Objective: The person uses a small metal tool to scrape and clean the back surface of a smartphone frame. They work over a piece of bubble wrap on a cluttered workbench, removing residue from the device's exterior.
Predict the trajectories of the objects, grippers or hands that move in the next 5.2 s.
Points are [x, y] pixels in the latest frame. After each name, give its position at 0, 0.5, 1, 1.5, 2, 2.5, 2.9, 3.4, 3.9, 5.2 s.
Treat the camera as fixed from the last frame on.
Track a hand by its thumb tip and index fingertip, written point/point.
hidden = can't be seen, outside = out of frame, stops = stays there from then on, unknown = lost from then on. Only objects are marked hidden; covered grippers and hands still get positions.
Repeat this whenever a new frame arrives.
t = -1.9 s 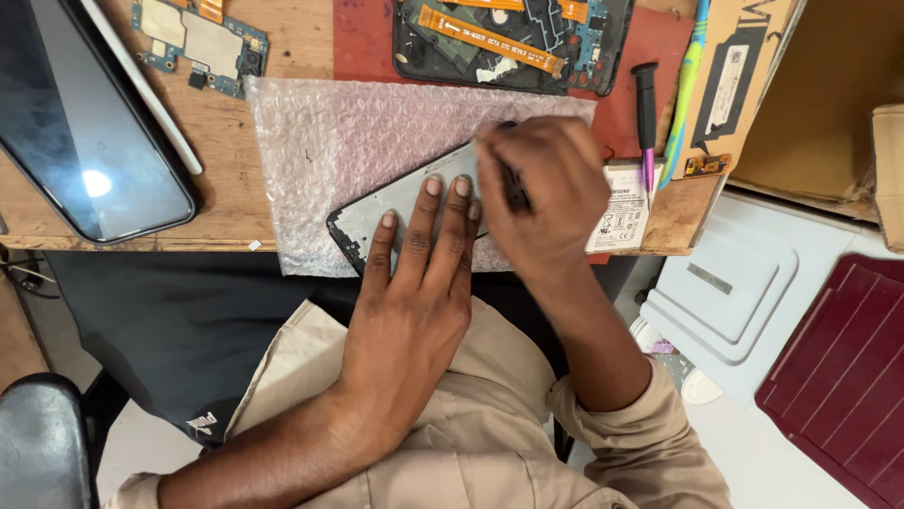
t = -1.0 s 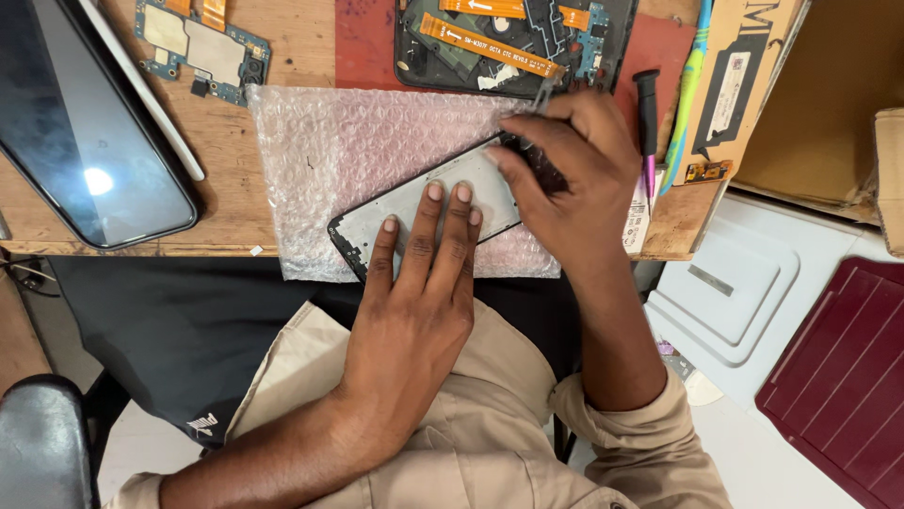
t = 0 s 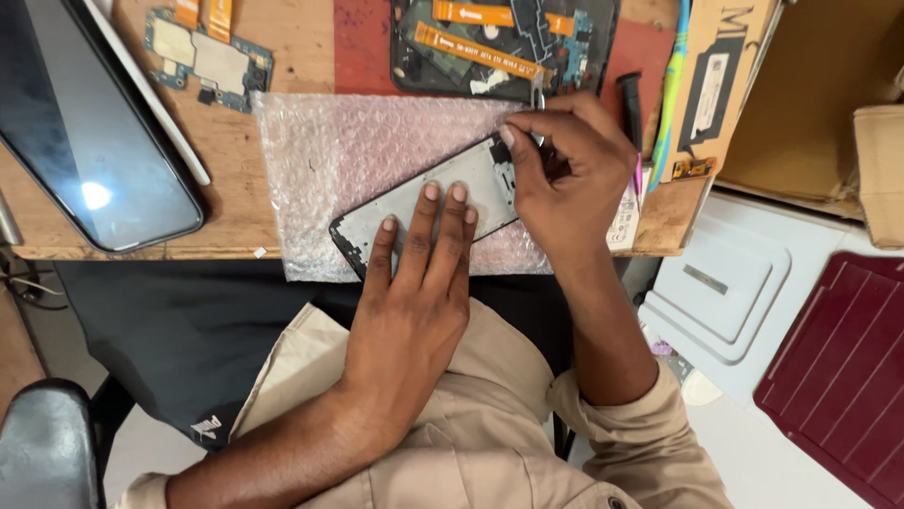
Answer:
smartphone frame with grey metal plate: [439, 211] [439, 212] [443, 218] [450, 226] [445, 214] [449, 208] stops
small metal scraping blade: [538, 99] [528, 111] [627, 159] [732, 209] hidden hidden hidden [493, 175] hidden hidden
left hand: [446, 287]/[461, 210] [450, 287]/[465, 213] [456, 290]/[465, 217] [477, 285]/[464, 222] [459, 303]/[473, 218] [454, 301]/[465, 226] [453, 298]/[459, 229] [453, 297]/[464, 224] [454, 298]/[457, 233] [453, 303]/[465, 226]
right hand: [510, 133]/[515, 119] [514, 144]/[516, 137] [543, 159]/[537, 153] [722, 158]/[725, 177] [512, 167]/[510, 157] [500, 171]/[508, 176] [473, 202]/[479, 199] [490, 183]/[499, 182] [476, 182]/[485, 181] [513, 158]/[524, 162]

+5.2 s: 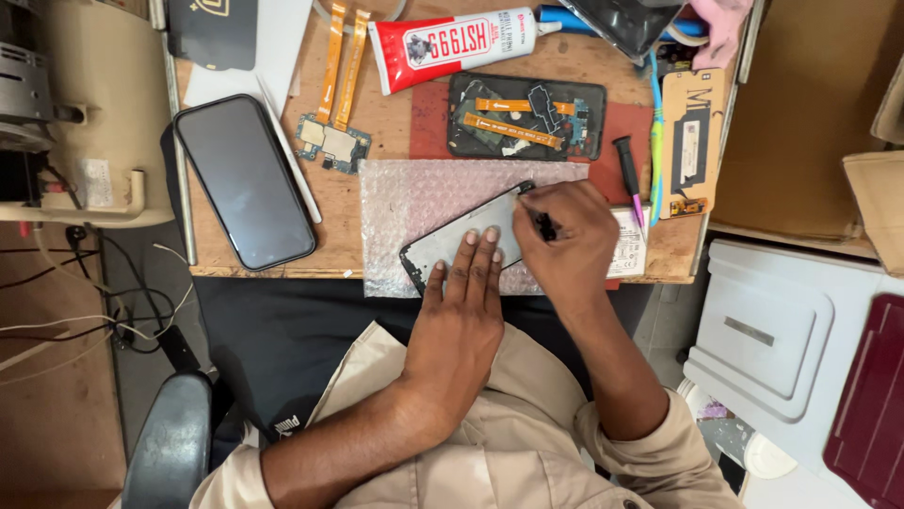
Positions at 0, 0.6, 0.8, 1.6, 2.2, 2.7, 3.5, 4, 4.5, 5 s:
small metal scraping blade: hidden hidden hidden hidden hidden hidden hidden [537, 227] [523, 249] [520, 250]
left hand: [481, 311]/[487, 251] [478, 321]/[478, 269] [479, 314]/[486, 253] [479, 319]/[478, 265] [479, 318]/[480, 263] [479, 318]/[478, 262] [476, 315]/[485, 257] [480, 213]/[477, 209] [474, 209]/[472, 202] [478, 209]/[492, 192]
right hand: [518, 200]/[526, 202] [471, 233]/[478, 230] [509, 211]/[513, 206] [486, 225]/[499, 229] [482, 229]/[494, 233] [482, 229]/[496, 235] [505, 226]/[511, 225] [522, 220]/[529, 219] [506, 241]/[513, 238] [506, 238]/[512, 233]

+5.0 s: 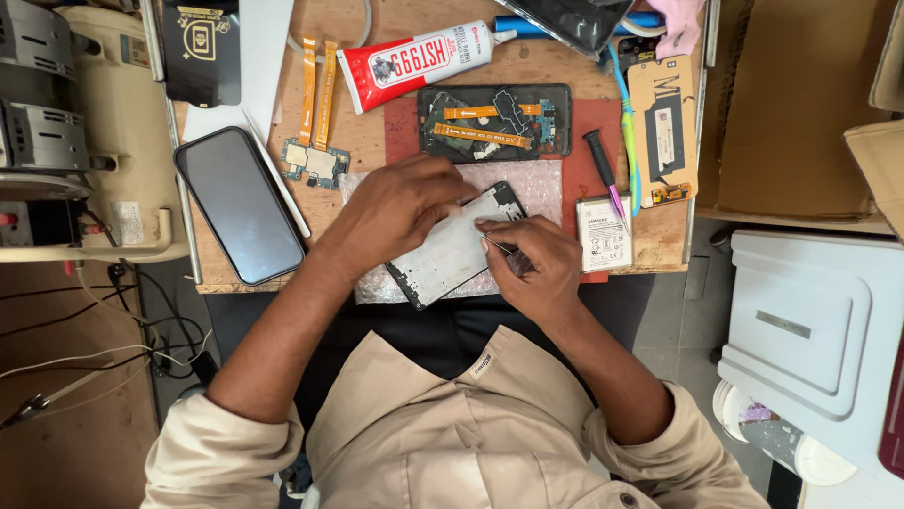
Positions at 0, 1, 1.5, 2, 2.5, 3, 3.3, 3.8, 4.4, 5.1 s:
small metal scraping blade: [500, 250] [501, 255] [499, 253] [501, 274] [488, 249] [482, 244] [479, 245] [496, 248] [523, 204] [514, 196]
small scrap of adhesive residue: hidden hidden [457, 157] [458, 256] [169, 270] hidden hidden hidden hidden hidden
left hand: [456, 213]/[468, 196] [481, 185]/[478, 181] [453, 154]/[457, 147] [447, 255]/[448, 245] [137, 283]/[132, 302] [21, 348]/[33, 345] [32, 343]/[6, 359] [41, 297]/[36, 314] [458, 334]/[456, 254] [464, 339]/[469, 251]
right hand: [487, 240]/[491, 235] [484, 245]/[487, 242] [485, 245]/[488, 241] [470, 259]/[472, 253] [487, 250]/[490, 244] [486, 245]/[493, 240] [488, 246]/[488, 237] [495, 247]/[501, 242] [528, 205]/[532, 195] [484, 220]/[492, 225]

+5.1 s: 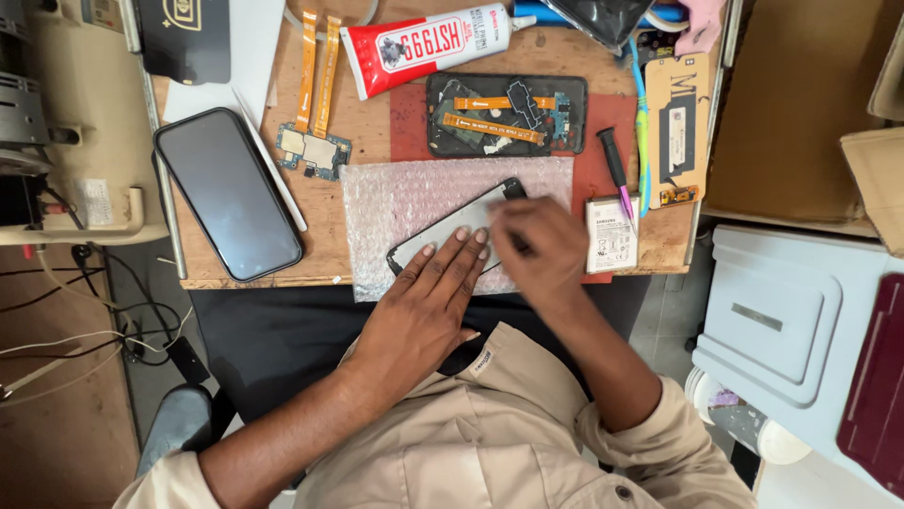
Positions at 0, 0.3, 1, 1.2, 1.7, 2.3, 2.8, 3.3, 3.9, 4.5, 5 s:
small metal scraping blade: [527, 192] [523, 189] [511, 195] [511, 194] hidden hidden hidden hidden hidden [522, 184] [507, 193]
left hand: [472, 339]/[479, 250] [472, 336]/[481, 247] [471, 335]/[482, 249] [472, 337]/[482, 250] [471, 337]/[482, 252] [469, 339]/[482, 253] [466, 335]/[482, 255] [459, 325]/[482, 254] stops
right hand: [495, 217]/[505, 223] [525, 194]/[535, 196] [513, 199]/[523, 199] [514, 199]/[523, 199] [498, 203]/[506, 209] [501, 201]/[508, 207] [525, 184]/[536, 183] [539, 197]/[543, 199] [511, 204]/[515, 202] [529, 188]/[536, 182] [513, 197]/[518, 195]

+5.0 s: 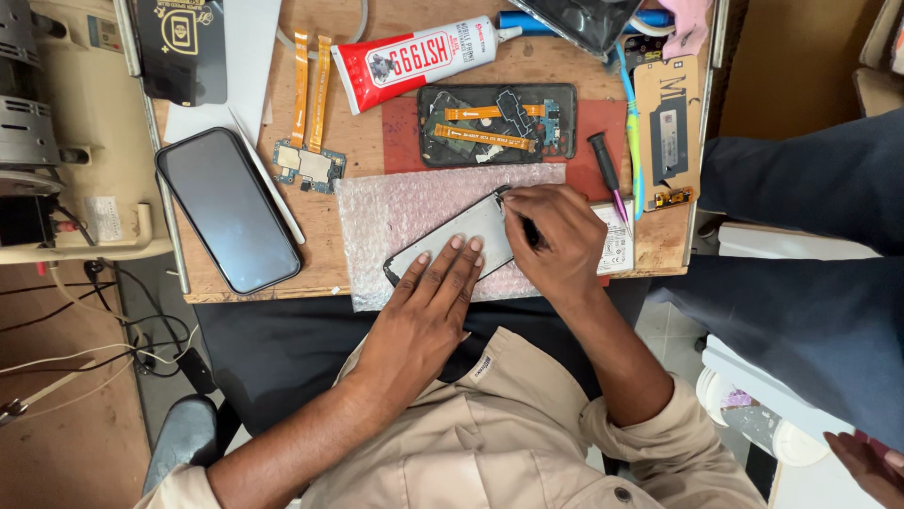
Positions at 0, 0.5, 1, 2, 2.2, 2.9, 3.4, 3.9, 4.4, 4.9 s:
small metal scraping blade: [501, 198] [501, 199] [499, 199] [509, 189] [510, 187] [511, 187] [512, 187] [516, 191] [519, 194] [512, 192]
right hand: [508, 202]/[512, 200] [508, 202]/[512, 200] [504, 206]/[508, 204] [475, 231]/[479, 224] [514, 189]/[520, 185] [495, 208]/[503, 215] [512, 185]/[519, 186] [461, 232]/[469, 232] [524, 198]/[531, 195] [515, 196]/[520, 192]

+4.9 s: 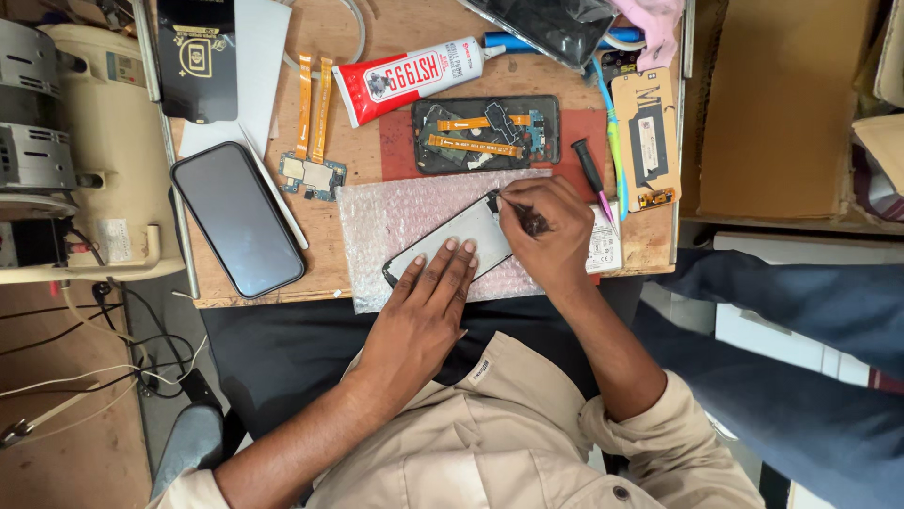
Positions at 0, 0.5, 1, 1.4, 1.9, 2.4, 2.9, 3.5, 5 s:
small metal scraping blade: [500, 197] [496, 196] hidden hidden hidden hidden hidden [431, 227] [425, 239]
left hand: [458, 334]/[471, 261] [457, 329]/[471, 260] [455, 320]/[470, 256] [455, 321]/[468, 259] [494, 278]/[471, 196] [466, 226]/[407, 135] [433, 255]/[423, 196] [466, 351]/[469, 270] [469, 356]/[471, 277]
right hand: [503, 200]/[508, 197] [501, 202]/[507, 196] [491, 205]/[498, 207] [493, 201]/[497, 204] [602, 173]/[608, 170] [598, 171]/[595, 169] [562, 197]/[563, 191] [427, 232]/[418, 222] [414, 239]/[413, 234]

